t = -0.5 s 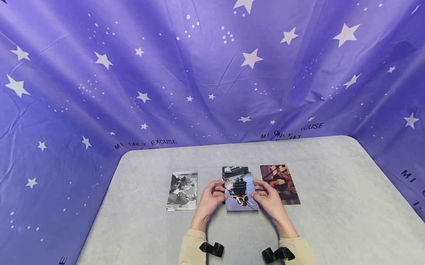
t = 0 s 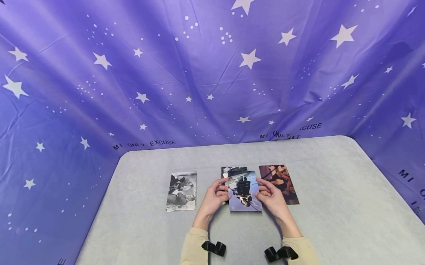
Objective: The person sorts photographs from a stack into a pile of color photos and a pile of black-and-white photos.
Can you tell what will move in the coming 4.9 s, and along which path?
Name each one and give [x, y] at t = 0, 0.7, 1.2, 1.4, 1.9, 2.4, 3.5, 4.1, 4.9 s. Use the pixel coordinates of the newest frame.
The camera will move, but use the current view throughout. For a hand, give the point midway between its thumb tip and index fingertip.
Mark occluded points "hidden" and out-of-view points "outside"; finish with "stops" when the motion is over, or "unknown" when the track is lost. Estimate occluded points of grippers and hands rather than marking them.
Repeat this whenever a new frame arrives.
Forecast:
blue-toned color photo of a person: [244, 191] [251, 191] [256, 190] [259, 190] [268, 190] [277, 188] [280, 184] stops
left hand: [233, 190] [240, 189] [245, 187] [249, 187] [257, 187] [266, 185] [269, 182] [268, 185] [259, 187]
right hand: [259, 188] [266, 188] [271, 186] [274, 187] [283, 186] [292, 184] [296, 184] [296, 183] [288, 185]

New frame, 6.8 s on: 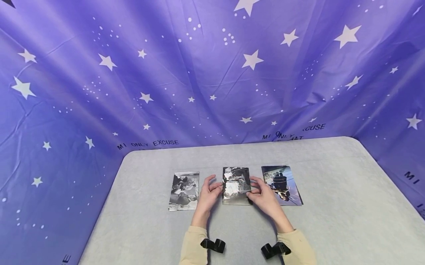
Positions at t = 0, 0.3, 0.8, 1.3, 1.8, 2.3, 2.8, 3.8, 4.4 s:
glossy black-and-white photo: [236, 185] [235, 185] [231, 188] [224, 187] [217, 188] [208, 191] [197, 190] [185, 192] [184, 193]
left hand: [221, 183] [219, 183] [218, 186] [212, 186] [206, 189] [195, 190] [185, 190] [174, 192] [173, 192]
right hand: [252, 187] [249, 186] [246, 185] [238, 183] [231, 183] [222, 185] [212, 185] [200, 189] [199, 189]

